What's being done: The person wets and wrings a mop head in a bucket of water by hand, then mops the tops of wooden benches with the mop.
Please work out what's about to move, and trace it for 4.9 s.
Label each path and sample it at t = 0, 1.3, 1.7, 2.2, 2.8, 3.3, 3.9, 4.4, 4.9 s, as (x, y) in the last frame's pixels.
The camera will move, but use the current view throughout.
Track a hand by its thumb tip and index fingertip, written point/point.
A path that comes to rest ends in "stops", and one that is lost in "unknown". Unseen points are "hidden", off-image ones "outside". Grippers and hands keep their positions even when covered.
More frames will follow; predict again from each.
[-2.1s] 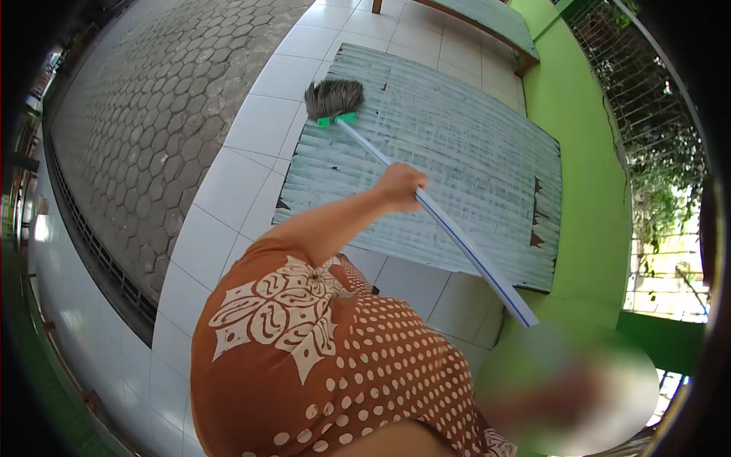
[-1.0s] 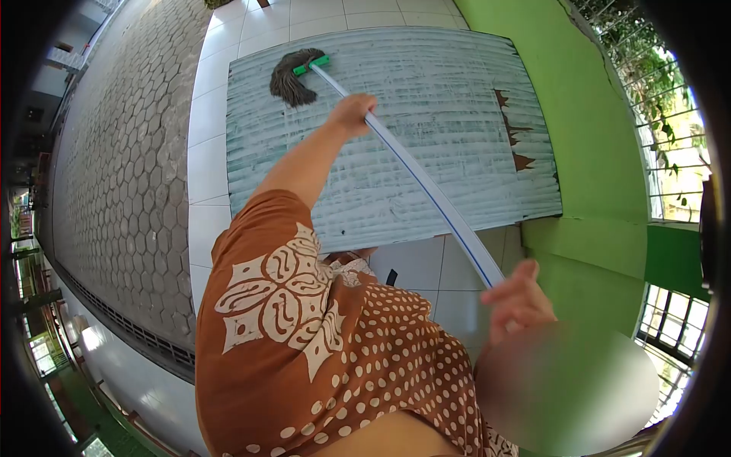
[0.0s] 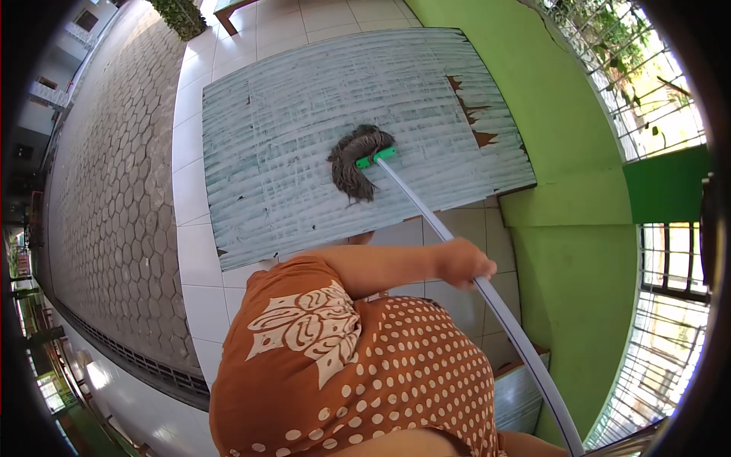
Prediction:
grey string mop with pale blue handle: (434, 222) (516, 149) (464, 46) (506, 55) (548, 70) (591, 146) (547, 52) (594, 152) (661, 262)
left hand: (473, 283)/(479, 277) (528, 203)/(530, 199) (444, 86)/(447, 80) unknown

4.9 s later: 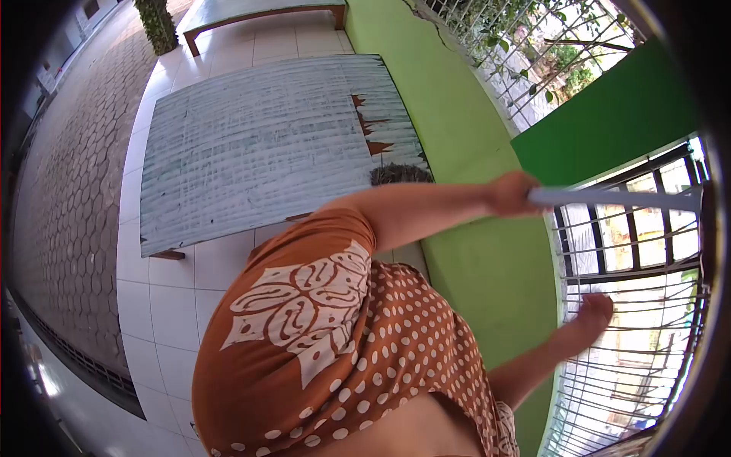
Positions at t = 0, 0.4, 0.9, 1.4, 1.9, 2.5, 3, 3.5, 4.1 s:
grey string mop with pale blue handle: (541, 197) (288, 187) (162, 230) (160, 222) (282, 144) (88, 249) (83, 221) (56, 230) (30, 206)
left hand: (545, 215)/(537, 206) (121, 89)/(131, 115) unknown
right hand: (588, 308)/(589, 297) (338, 192)/(347, 180) (180, 258)/(180, 256) (150, 265)/(150, 263) (338, 170)/(338, 162) (107, 280)/(105, 282) (133, 242)/(132, 242) (75, 262)/(74, 259) (40, 220)/(40, 220)

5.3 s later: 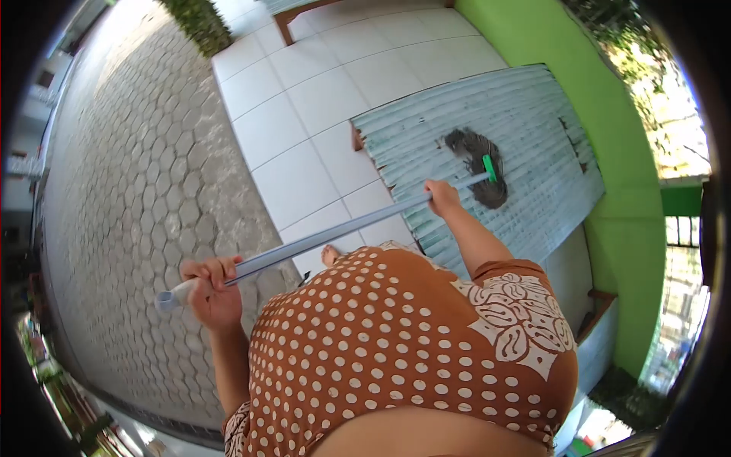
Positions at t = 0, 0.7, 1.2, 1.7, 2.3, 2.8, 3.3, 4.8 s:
grey string mop with pale blue handle: (459, 185) (424, 64) (519, 56) (457, 84) (250, 15) outside outside outside
left hand: (196, 279)/(204, 273) (126, 45)/(119, 68) (436, 28)/(430, 25) outside outside outside unknown
right hand: (431, 198)/(428, 193) (366, 104)/(367, 100) (497, 80)/(497, 75) (439, 140)/(442, 133) (322, 68)/(326, 71) outside outside outside

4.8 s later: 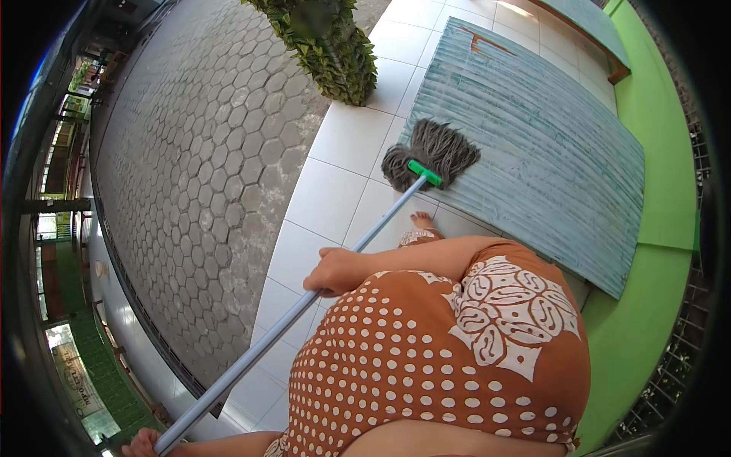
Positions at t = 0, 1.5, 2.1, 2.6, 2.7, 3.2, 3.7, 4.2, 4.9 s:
grey string mop with pale blue handle: (365, 240) (485, 54) (517, 269) (584, 88) (590, 96) (590, 307) (645, 187) (650, 246) (673, 233)
left hand: outside (431, 224)/(414, 229) unknown
right hand: (325, 294)/(323, 289) (454, 91)/(447, 89) (477, 332)/(475, 322) (545, 100)/(540, 97) (549, 108)/(543, 104) (549, 360)/(549, 355) (595, 187)/(596, 187) (608, 262)/(608, 258) (634, 224)/(635, 225)

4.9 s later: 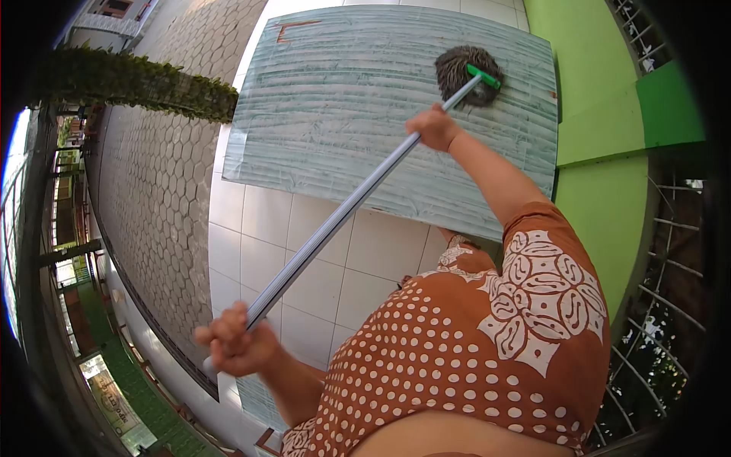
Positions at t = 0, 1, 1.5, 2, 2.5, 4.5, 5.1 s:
grey string mop with pale blue handle: (449, 105) (513, 129) (507, 183) (549, 78) (536, 162) (239, 279) (385, 330)
left hand: (217, 344)/(222, 344) (218, 379)/(218, 382) (186, 445)/(189, 441) (362, 214)/(352, 222) (213, 301)/(215, 305) outside (210, 367)/(213, 368)
right hand: (417, 133)/(416, 134) (448, 147)/(449, 147) (433, 205)/(439, 202) (498, 88)/(497, 91) (483, 157)/(486, 150) (250, 276)/(248, 274) (446, 279)/(448, 281)

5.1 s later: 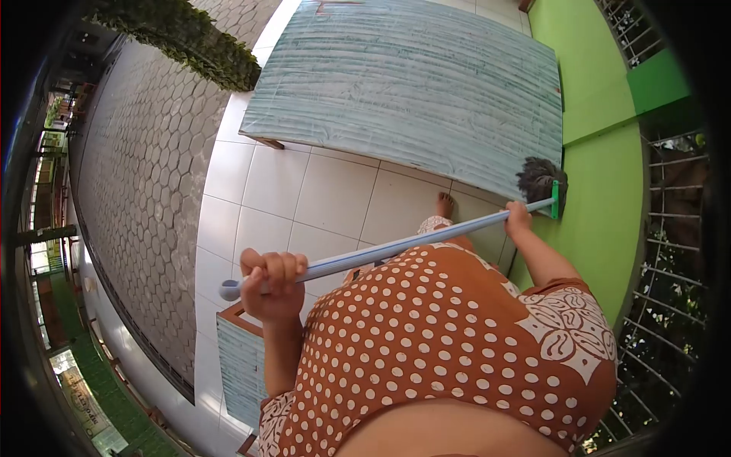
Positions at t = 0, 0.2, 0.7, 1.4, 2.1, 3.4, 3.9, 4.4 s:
grey string mop with pale blue handle: (500, 216) (465, 181) (254, 110) (479, 18) (217, 169) (116, 116) (201, 12) outside
left hand: (258, 269)/(261, 274) (174, 331)/(182, 342) (187, 328)/(204, 337) (356, 27)/(356, 31) (114, 178)/(115, 182) (58, 132)/(59, 131) (122, 17)/(124, 19) outside
right hand: (505, 212)/(508, 213) (446, 196)/(449, 197) (252, 158)/(250, 154) (473, 58)/(475, 56) (348, 143)/(350, 142) (187, 105)/(189, 102) (275, 30)/(275, 30) (302, 1)/(304, 2)

